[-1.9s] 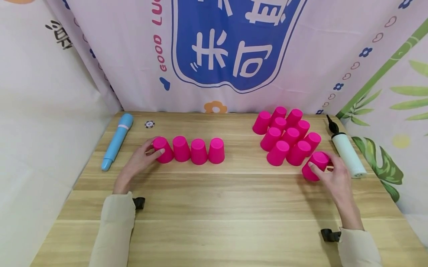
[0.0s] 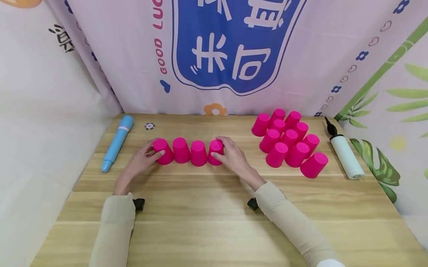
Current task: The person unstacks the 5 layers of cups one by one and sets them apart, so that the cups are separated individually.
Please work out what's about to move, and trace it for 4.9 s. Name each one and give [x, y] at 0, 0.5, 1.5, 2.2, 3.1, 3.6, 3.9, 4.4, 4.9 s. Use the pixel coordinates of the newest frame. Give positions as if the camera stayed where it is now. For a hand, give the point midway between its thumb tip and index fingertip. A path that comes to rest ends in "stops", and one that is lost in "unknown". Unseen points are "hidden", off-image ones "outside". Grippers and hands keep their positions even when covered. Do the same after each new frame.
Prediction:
pink plastic cup: [215, 153] [228, 154] [276, 166] [291, 168] stops
pink plastic cup: [199, 154] [199, 154] [199, 154] [199, 154] [199, 154] [199, 154] [198, 153] [201, 152] [226, 144]
right hand: [208, 146] [220, 147] [268, 158] [285, 160] [276, 147] [207, 146] [193, 146] [194, 147] [219, 138]

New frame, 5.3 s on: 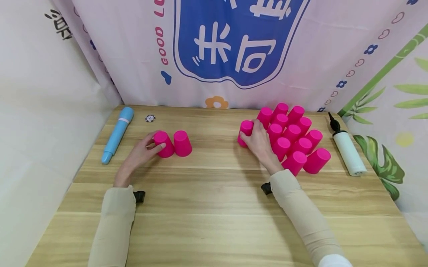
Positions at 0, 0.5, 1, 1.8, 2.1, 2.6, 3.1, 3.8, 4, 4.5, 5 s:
pink plastic cup: [245, 133] [249, 131] [251, 130] stops
pink plastic cup: [183, 143] [183, 143] [183, 143] [183, 143] [183, 143] [183, 144] [226, 140] [258, 144] stops
right hand: [241, 128] [246, 127] [248, 125] [223, 118] [178, 133] [176, 137] [220, 133] [253, 136] stops

